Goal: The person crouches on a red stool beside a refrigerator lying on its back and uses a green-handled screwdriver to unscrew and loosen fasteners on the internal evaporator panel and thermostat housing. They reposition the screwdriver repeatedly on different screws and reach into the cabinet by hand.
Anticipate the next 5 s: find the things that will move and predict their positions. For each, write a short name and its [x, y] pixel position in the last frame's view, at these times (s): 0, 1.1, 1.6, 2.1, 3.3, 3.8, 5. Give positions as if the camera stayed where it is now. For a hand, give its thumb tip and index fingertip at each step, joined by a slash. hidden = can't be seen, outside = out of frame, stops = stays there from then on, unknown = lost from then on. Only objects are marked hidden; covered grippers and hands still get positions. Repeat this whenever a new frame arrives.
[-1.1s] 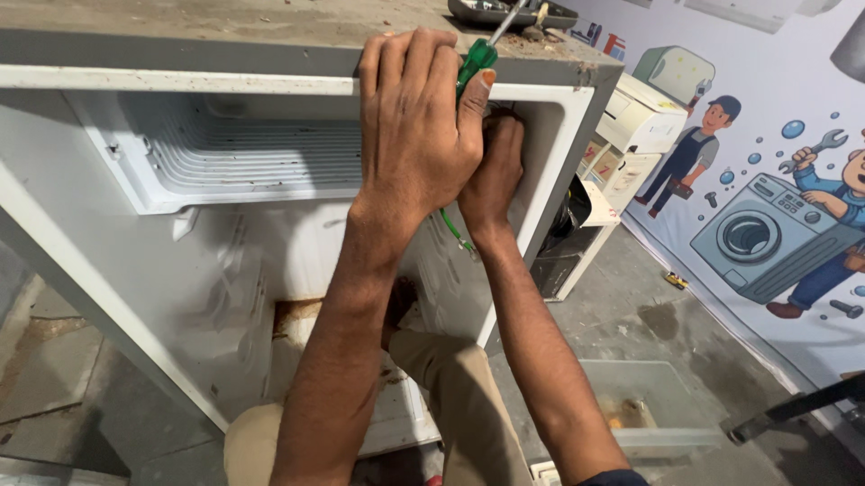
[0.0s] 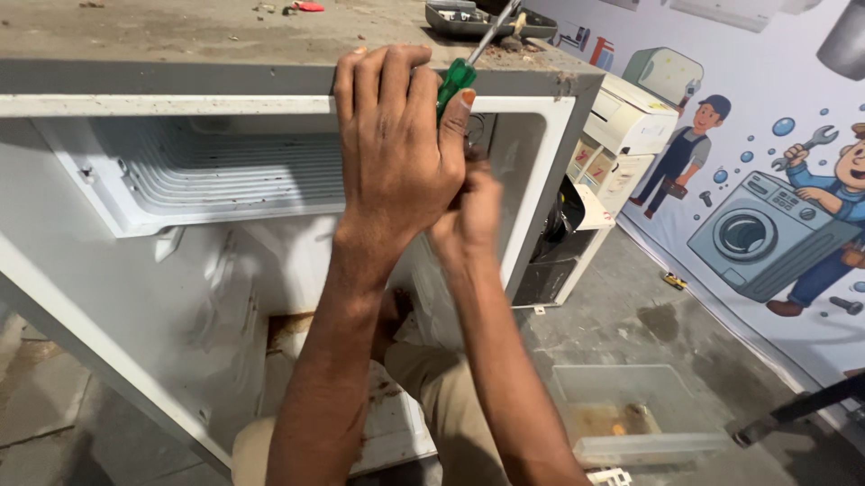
green-handled screwdriver: [466, 68] [407, 338] [427, 328] [431, 324] [409, 342] [389, 356] [392, 338]
left hand: [471, 91]/[442, 99] [400, 365]/[395, 350] [420, 331]/[408, 314] [440, 329]/[427, 312] [406, 344]/[413, 339] [377, 336]/[388, 333] [386, 310]/[401, 323]
right hand: [465, 150]/[466, 138] [404, 337]/[395, 331] [428, 333]/[410, 331] [444, 326]/[433, 312] [417, 349]/[399, 345] [433, 319]/[437, 303] [435, 203]/[429, 197]

